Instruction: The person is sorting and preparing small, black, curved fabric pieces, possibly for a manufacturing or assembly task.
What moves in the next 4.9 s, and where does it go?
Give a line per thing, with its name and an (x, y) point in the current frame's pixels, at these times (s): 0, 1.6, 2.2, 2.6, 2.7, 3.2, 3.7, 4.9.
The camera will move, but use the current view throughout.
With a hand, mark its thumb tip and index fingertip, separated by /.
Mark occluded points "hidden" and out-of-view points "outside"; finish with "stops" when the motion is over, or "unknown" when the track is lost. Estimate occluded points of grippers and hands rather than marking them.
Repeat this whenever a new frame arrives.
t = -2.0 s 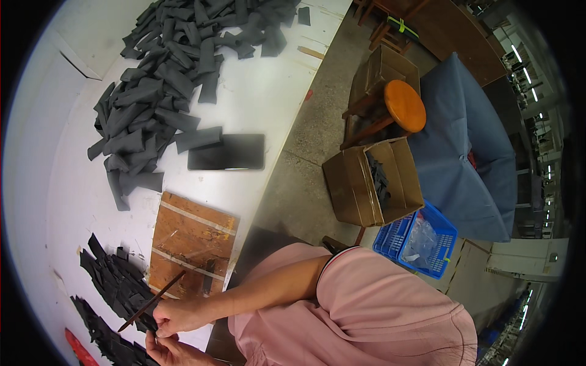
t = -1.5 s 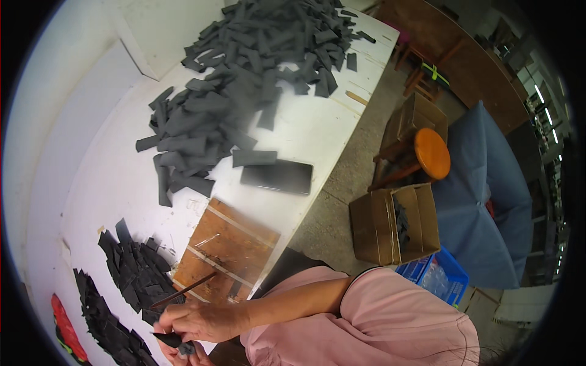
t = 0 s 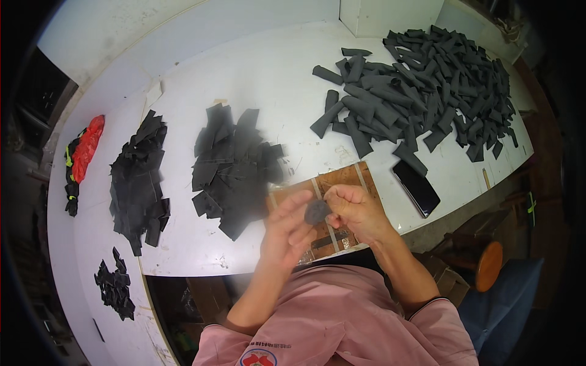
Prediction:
black fabric piece: (317, 211) (327, 211) (302, 215) (306, 213) (312, 213) (339, 208) (336, 209) (308, 209)
left hand: (302, 209)/(309, 192) (326, 217)/(322, 201) (253, 206)/(274, 187) (295, 214)/(294, 203) (299, 214)/(297, 202) (336, 215)/(343, 197) (336, 213)/(339, 199) (312, 212)/(320, 199)
right hand: (327, 195)/(328, 208) (323, 220)/(327, 212) (318, 224)/(332, 216) (321, 225)/(337, 218) (321, 223)/(335, 218) (330, 218)/(327, 200) (326, 220)/(321, 203) (316, 221)/(325, 211)

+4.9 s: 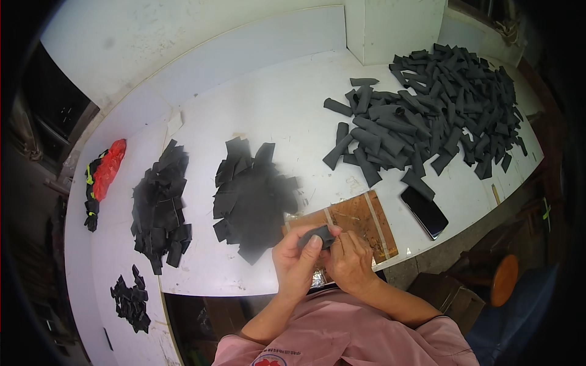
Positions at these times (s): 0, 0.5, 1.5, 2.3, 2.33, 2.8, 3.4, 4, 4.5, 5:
pointed wooden stick: hidden hidden (334, 241) (331, 240) (331, 240) (328, 240) (314, 246) (323, 243) (334, 239) (321, 246)
black fabric piece: (316, 238) (332, 214) hidden hidden hidden hidden hidden hidden hidden hidden
black fabric piece: hidden hidden (256, 249) (258, 257) (258, 257) (261, 259) (262, 258) (269, 254) (273, 261) (279, 268)
left hand: (316, 241)/(324, 230) (282, 249)/(274, 232) (250, 251)/(247, 249) (244, 254)/(245, 249) (244, 253)/(245, 249) (242, 259)/(246, 253) (263, 262)/(261, 259) (270, 255)/(269, 252) (269, 265)/(264, 255) (276, 278)/(270, 259)
right hand: (325, 248)/(333, 239) (342, 234)/(348, 229) (258, 256)/(257, 247) (262, 246)/(261, 243) (262, 246)/(261, 243) (265, 250)/(269, 248) (263, 268)/(262, 252) (271, 255)/(271, 249) (284, 256)/(280, 252) (283, 263)/(289, 269)

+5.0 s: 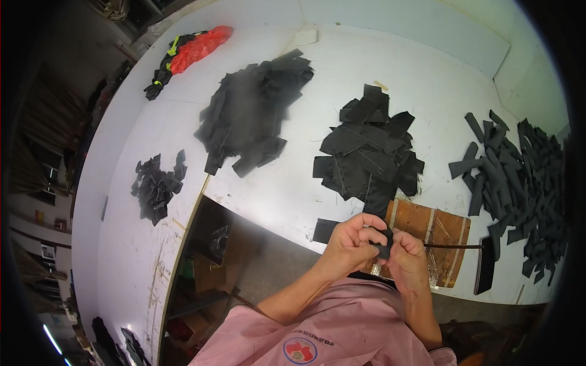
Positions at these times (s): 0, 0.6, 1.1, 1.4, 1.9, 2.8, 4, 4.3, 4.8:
pointed wooden stick: (440, 246) (456, 245) hidden hidden hidden hidden (438, 243) (447, 244) (446, 244)
black fabric piece: (384, 243) (438, 269) (443, 242) (439, 225) (454, 242) (449, 248) hidden hidden hidden
black fabric piece: (327, 231) (327, 231) (327, 231) (327, 231) (327, 231) (327, 231) (355, 224) (386, 253) (389, 257)
left hand: (373, 252)/(380, 229) (428, 263)/(438, 245) (437, 225)/(454, 216) (433, 216)/(452, 205) (450, 242)/(453, 233) (461, 253)/(468, 239) (345, 223)/(344, 222) (391, 236)/(391, 235) (379, 229)/(385, 232)
right hand: (395, 242)/(392, 250) (447, 264)/(451, 266) (457, 232)/(453, 243) (452, 222)/(446, 236) (456, 234)/(457, 233) (437, 248)/(440, 243) (392, 274)/(402, 264) (389, 261)/(392, 257) (395, 263)/(400, 259)

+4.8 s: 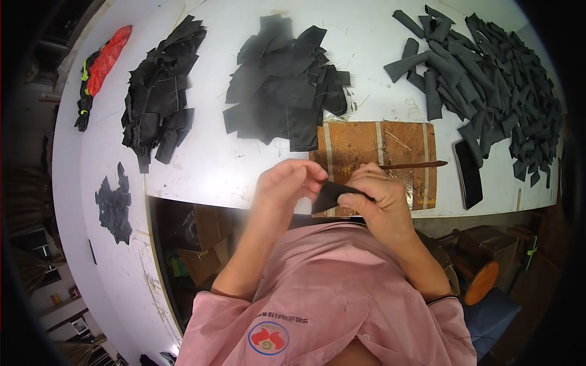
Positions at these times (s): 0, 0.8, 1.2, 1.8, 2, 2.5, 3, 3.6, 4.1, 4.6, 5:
black fabric piece: (337, 196) (333, 212) (334, 216) (327, 227) (321, 195) (315, 187) (274, 192) (299, 246) (361, 206) (424, 168) (406, 178)
left hand: (304, 169)/(317, 170) (314, 196)/(318, 190) (314, 212)/(320, 204) (304, 222)/(310, 218) (307, 210)/(307, 206) (310, 186)/(306, 178) (269, 188)/(265, 178) (290, 255)/(296, 214) (348, 204)/(348, 195) (399, 164)/(428, 140) (397, 166)/(409, 139)
right hand: (341, 205)/(346, 197) (341, 207)/(344, 203) (336, 212)/(335, 207) (329, 222)/(328, 220) (327, 204)/(337, 189) (326, 185)/(324, 179) (295, 184)/(290, 185) (302, 199)/(294, 195) (373, 207)/(378, 208) (449, 162)/(437, 173) (408, 138)/(403, 153)

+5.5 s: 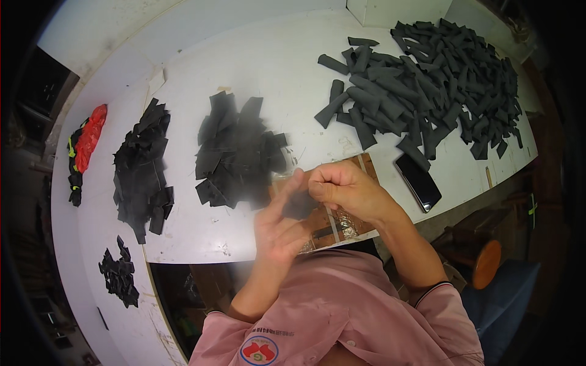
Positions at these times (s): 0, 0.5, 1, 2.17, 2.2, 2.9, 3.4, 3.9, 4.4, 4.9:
black fabric piece: (299, 201) (323, 206) (313, 211) (327, 212) (326, 214) (328, 210) (312, 211) (315, 215) (319, 222) (321, 140)
left hand: (285, 192)/(300, 171) (318, 212)/(315, 204) (320, 215)/(324, 198) (325, 214)/(328, 200) (321, 215)/(323, 200) (313, 213)/(312, 201) (298, 209)/(298, 201) (315, 214)/(318, 202) (330, 217)/(328, 204) (275, 170)/(267, 162)
right hand: (311, 189)/(317, 201) (323, 194)/(326, 184) (330, 215)/(338, 207) (328, 213)/(328, 204) (327, 213)/(329, 204) (322, 216)/(331, 208) (322, 221)/(337, 212) (322, 220)/(331, 211) (332, 221)/(336, 215) (355, 159)/(353, 164)

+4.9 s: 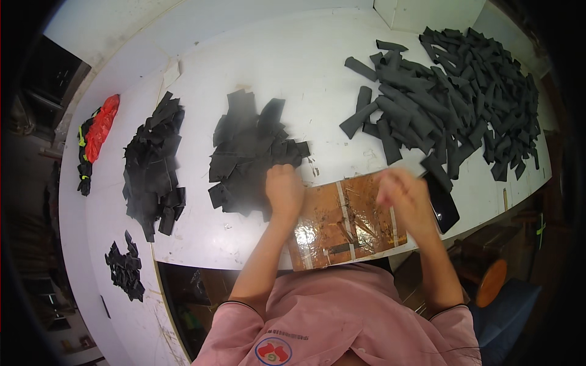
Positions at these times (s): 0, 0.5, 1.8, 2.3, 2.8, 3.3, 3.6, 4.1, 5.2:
black fabric piece: (349, 154) (350, 91) stops
black fabric piece: hidden (305, 239) (294, 245) (293, 230) (319, 286) (345, 269) (347, 277) (331, 217) (282, 210)
left hand: (295, 178)/(288, 169) (283, 249)/(285, 244) (305, 258)/(302, 255) (297, 251)/(292, 234) (307, 295)/(317, 269) (330, 268)/(327, 255) (333, 282)/(353, 238) (315, 211)/(340, 185) (293, 204)/(282, 210)
right hand: (384, 183)/(381, 186) (312, 243)/(304, 237) (307, 260)/(309, 248) (309, 251)/(310, 253) (325, 269)/(330, 267) (355, 264)/(361, 269) (365, 248)/(367, 255) (347, 205)/(349, 220) (320, 235)/(336, 224)

